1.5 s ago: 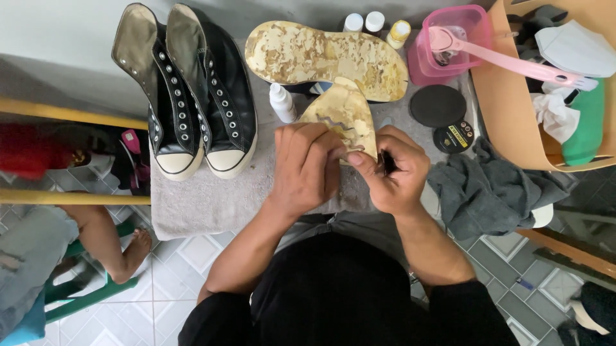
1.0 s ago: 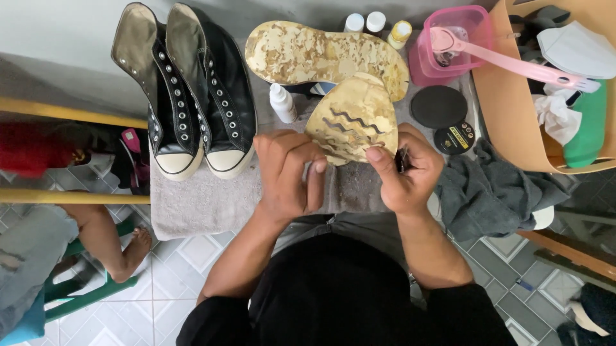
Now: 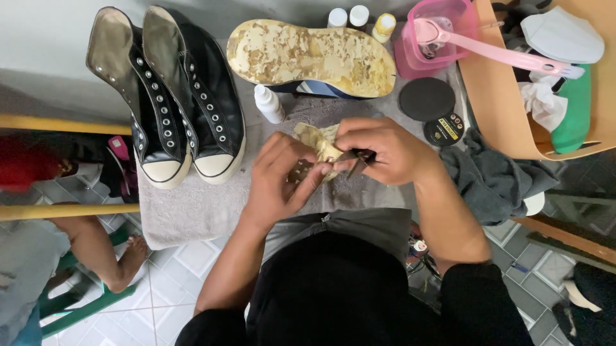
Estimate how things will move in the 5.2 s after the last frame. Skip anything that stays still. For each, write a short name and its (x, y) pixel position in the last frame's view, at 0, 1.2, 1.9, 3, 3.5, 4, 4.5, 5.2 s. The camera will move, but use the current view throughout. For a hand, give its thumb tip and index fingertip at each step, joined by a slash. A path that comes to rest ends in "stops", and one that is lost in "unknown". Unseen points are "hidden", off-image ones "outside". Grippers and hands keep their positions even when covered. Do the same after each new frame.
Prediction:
small black thread snips: (359, 160) (359, 163) (362, 165) (367, 164) (386, 112) (382, 130) (394, 131) (394, 131)
left hand: (329, 166)/(317, 162) (320, 155)/(322, 156) (311, 163)/(313, 160) (323, 177)/(320, 162) (324, 159)/(315, 151) (292, 149)/(301, 154) (325, 182)/(326, 172) (324, 173)/(333, 179)
right hand: (331, 157)/(343, 159) (333, 154)/(344, 167) (335, 158)/(356, 174) (338, 157)/(355, 168) (357, 114)/(370, 98) (376, 126)/(378, 117) (328, 167)/(338, 155) (324, 176)/(331, 161)

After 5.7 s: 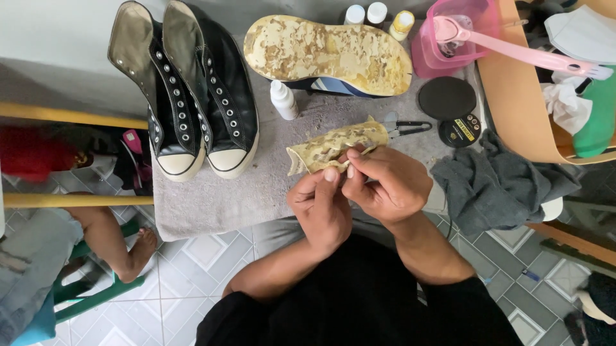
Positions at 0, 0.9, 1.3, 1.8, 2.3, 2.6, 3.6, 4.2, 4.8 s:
left hand: (335, 170)/(343, 175) (331, 165)/(339, 170) (329, 175)/(337, 176) (326, 167)/(335, 168) (325, 168)/(334, 169) (325, 171)/(333, 173) (324, 159)/(331, 165) stops
right hand: (350, 158)/(348, 153) (349, 155)/(348, 152) (343, 164)/(349, 158) (345, 165)/(346, 155) (347, 161)/(349, 156) (346, 160)/(346, 157) (351, 151)/(349, 150) (348, 151)/(349, 150) (342, 149)/(346, 149)

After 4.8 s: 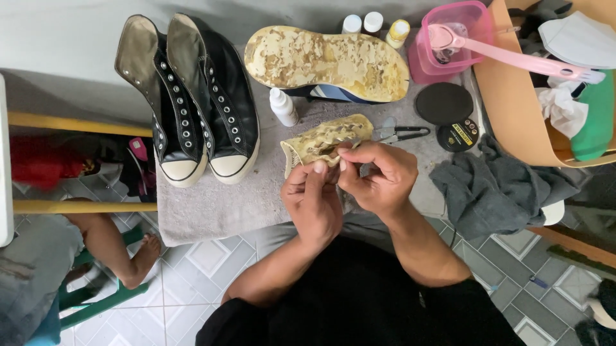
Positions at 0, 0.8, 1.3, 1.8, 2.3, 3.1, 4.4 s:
right hand: (338, 153)/(343, 154) (339, 155)/(340, 156) (339, 161)/(340, 151) (347, 161)/(347, 161) (338, 162)/(342, 160) (330, 164)/(334, 154) (327, 170)/(330, 158)

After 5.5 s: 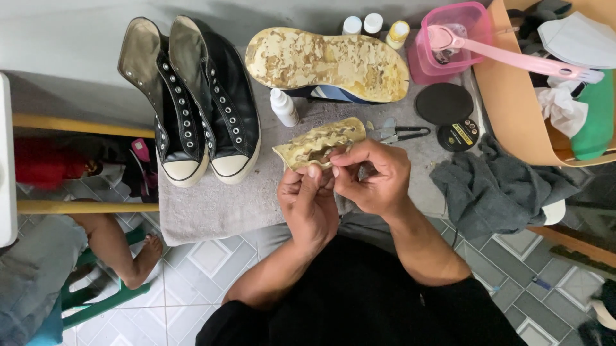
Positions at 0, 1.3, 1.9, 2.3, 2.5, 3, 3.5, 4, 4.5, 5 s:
yellowish rubber sole piece with zigzag slots: (321, 143) (323, 142) (320, 138) (323, 139) (324, 140) (322, 143) (321, 138) (322, 138) (325, 146) (327, 154)
left hand: (312, 169)/(316, 170) (314, 161)/(320, 166) (317, 162)/(319, 171) (313, 160)/(319, 170) (309, 166)/(315, 172) (319, 167)/(320, 172) (316, 163)/(319, 170) (318, 168)/(319, 169) (315, 167)/(318, 175) (333, 173)/(331, 179)
right hand: (333, 163)/(335, 160) (339, 150)/(328, 152) (340, 157)/(339, 163) (353, 173)/(350, 175) (335, 171)/(340, 152) (336, 158)/(337, 158) (337, 165)/(339, 165) (354, 165)/(354, 167) (355, 173)/(359, 158) (345, 171)/(346, 173)

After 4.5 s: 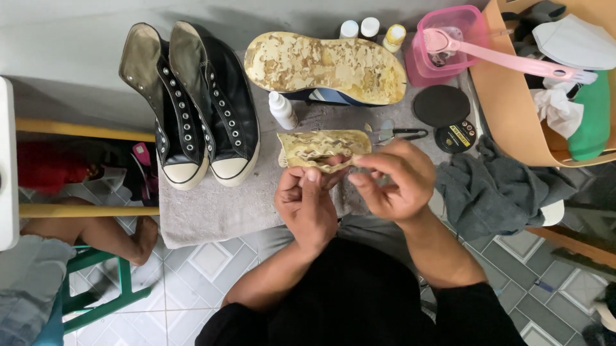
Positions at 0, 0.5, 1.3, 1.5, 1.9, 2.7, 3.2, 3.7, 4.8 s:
left hand: (314, 169)/(317, 176) (331, 174)/(329, 180) (342, 181)/(341, 186) (337, 173)/(337, 177) (341, 172)/(341, 176) (336, 171)/(337, 175) (332, 168)/(333, 171) (328, 168)/(329, 168) (328, 177)/(328, 174)
right hand: (352, 174)/(356, 158) (343, 172)/(343, 173) (347, 166)/(354, 179) (344, 172)/(344, 170) (349, 163)/(351, 174) (348, 166)/(350, 171) (354, 179)/(352, 184) (352, 175)/(354, 171) (342, 176)/(352, 175)

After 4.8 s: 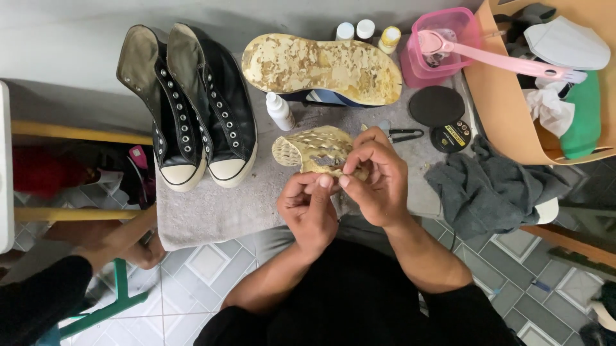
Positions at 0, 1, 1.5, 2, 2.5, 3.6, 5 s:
left hand: (327, 176)/(326, 174) (325, 173)/(325, 171) (325, 174)/(313, 175) (324, 174)/(313, 169) (320, 175)/(310, 172) (328, 169)/(321, 155) (326, 168)/(309, 140)
right hand: (341, 175)/(350, 174) (344, 175)/(349, 175) (339, 175)/(339, 171) (341, 170)/(338, 166) (337, 171)/(334, 171) (335, 161)/(336, 154) (371, 183)/(365, 189)

